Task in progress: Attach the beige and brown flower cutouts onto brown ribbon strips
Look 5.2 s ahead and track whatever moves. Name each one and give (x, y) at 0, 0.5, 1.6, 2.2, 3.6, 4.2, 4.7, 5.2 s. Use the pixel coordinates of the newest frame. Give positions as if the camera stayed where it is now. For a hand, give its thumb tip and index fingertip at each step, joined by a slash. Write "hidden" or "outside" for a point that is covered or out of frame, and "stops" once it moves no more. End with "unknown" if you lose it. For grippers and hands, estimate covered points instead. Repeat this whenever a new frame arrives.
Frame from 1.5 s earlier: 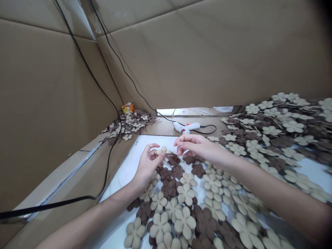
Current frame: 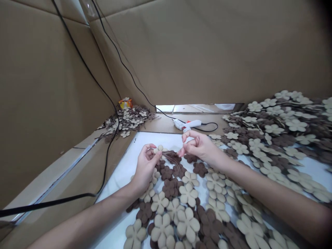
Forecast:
beige flower with brown ribbon tails: (160, 151) (164, 149) (154, 142) (148, 134) (160, 154) (185, 209) (176, 179) (172, 171)
white hot glue gun: (186, 124) (186, 124) (186, 124) (186, 124) (186, 124) (184, 125) (189, 115) (204, 147)
beige flower cutout: (190, 179) (190, 179) (190, 179) (190, 179) (190, 179) (190, 179) (179, 158) (175, 152)
left hand: (163, 151)/(157, 149) (167, 151)/(159, 141) (157, 142)/(150, 132) (149, 138)/(146, 129) (164, 154)/(160, 146) (183, 200)/(199, 219) (173, 176)/(186, 162) (169, 169)/(178, 165)
right hand: (182, 148)/(184, 142) (176, 154)/(173, 155) (180, 161)/(183, 166) (179, 157)/(180, 153) (207, 129)/(201, 127) (196, 124)/(186, 123) (196, 118)/(192, 112) (208, 150)/(202, 148)

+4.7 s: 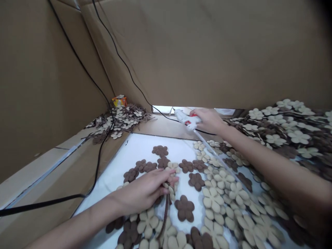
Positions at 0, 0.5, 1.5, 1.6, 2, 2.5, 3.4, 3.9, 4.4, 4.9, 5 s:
beige flower with brown ribbon tails: (169, 194) (166, 184) (165, 181) stops
white hot glue gun: (188, 120) (202, 157) (201, 159) (202, 159) (201, 159) (201, 160) (198, 155) (197, 149) (194, 145) (200, 139) (203, 136)
beige flower cutout: (174, 168) (171, 162) stops
left hand: (166, 190)/(181, 174) (163, 181)/(173, 177) (164, 175)/(171, 176) (164, 176)/(171, 175) (164, 175)/(170, 179) (164, 176)/(170, 178) stops
right hand: (195, 122)/(191, 116) (207, 160)/(200, 157) (202, 162)/(201, 160) (202, 162)/(201, 159) (202, 162)/(201, 160) (202, 162)/(203, 160) (203, 162)/(207, 161) (200, 158)/(200, 159) (198, 154)/(203, 162) (204, 148)/(212, 153) (205, 145)/(206, 145)

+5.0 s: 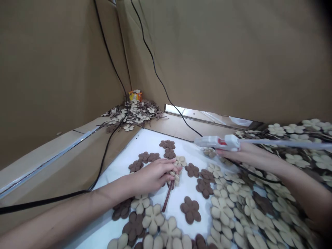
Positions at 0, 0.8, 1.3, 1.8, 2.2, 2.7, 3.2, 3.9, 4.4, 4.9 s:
beige flower with brown ribbon tails: (173, 181) (172, 183) (169, 184) (168, 183) (168, 179) (167, 178) (173, 175) (180, 192) (187, 199) (183, 186)
white hot glue gun: (219, 142) (191, 128) (195, 129) stops
brown ribbon strip: hidden hidden hidden hidden hidden outside outside (259, 162) (196, 170) (182, 165)
left hand: (174, 177)/(178, 181) (172, 179)/(179, 179) (171, 179)/(176, 183) (170, 181)/(173, 187) (172, 178)/(171, 184) (173, 179)/(169, 182) (176, 173)/(174, 177) (186, 188)/(182, 186) (190, 201)/(195, 203) (183, 184)/(189, 183)
right hand: (219, 152)/(220, 152) (199, 134)/(194, 127) (291, 175)/(263, 162) outside outside outside unknown

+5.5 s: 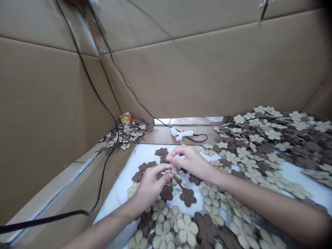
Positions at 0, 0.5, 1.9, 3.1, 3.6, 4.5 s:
beige flower with brown ribbon tails: (175, 176) (173, 175) (165, 175) (162, 161) (161, 163) (155, 157)
brown ribbon strip: (172, 165) (170, 165) (175, 163) (178, 156) (179, 157) (181, 155)
left hand: (173, 173)/(176, 170) (175, 173)/(177, 169) (166, 175)/(170, 174) (164, 161)/(161, 154) (164, 165)/(161, 154) (157, 157)/(155, 153)
right hand: (169, 158)/(169, 164) (168, 161)/(169, 164) (176, 152)/(177, 156) (178, 147)/(180, 151) stops

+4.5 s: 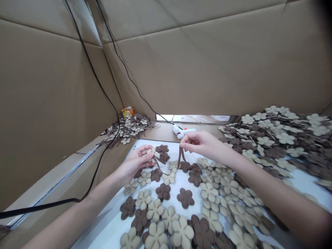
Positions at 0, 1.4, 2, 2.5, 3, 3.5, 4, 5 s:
beige flower with brown ribbon tails: (154, 154) (153, 154) (149, 157) (140, 143) hidden hidden hidden hidden
brown ribbon strip: (181, 154) (180, 158) (183, 154) (184, 154) (179, 161) (164, 167) (163, 166) (171, 164)
left hand: (156, 154)/(154, 150) (153, 149)/(154, 149) (156, 155)/(153, 153) (141, 146)/(141, 146) (140, 145)/(144, 144) (167, 162)/(169, 169) (168, 164)/(168, 172) (170, 169)/(174, 172)
right hand: (180, 146)/(183, 150) (179, 151)/(182, 154) (182, 147)/(186, 151) (184, 147)/(187, 151) (178, 154)/(180, 157) (166, 163)/(166, 166) (166, 159)/(167, 162) (174, 152)/(175, 155)

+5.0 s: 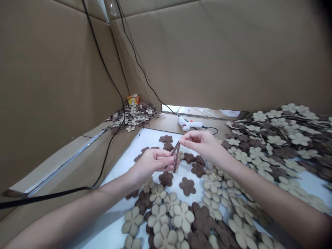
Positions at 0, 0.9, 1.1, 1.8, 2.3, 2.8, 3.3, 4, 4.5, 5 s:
brown ribbon strip: (176, 154) (178, 151) (178, 150) (172, 155) (172, 155) (172, 156) (171, 157) (169, 159) (164, 158) (164, 158)
left hand: (176, 158)/(178, 161) (177, 161)/(179, 160) (178, 162)/(179, 162) (175, 150)/(173, 157) (173, 151)/(172, 156) (175, 154)/(174, 156) (172, 150)/(173, 161) (172, 152)/(171, 159) (171, 152)/(167, 157) (171, 154)/(167, 159)
right hand: (181, 141)/(181, 145) (183, 139)/(183, 145) (183, 138)/(183, 143) (176, 148)/(174, 153) (175, 148)/(173, 152) (174, 148)/(174, 152) (173, 150)/(172, 154) (172, 151)/(170, 153) (184, 147)/(183, 150) (182, 154)/(182, 156)

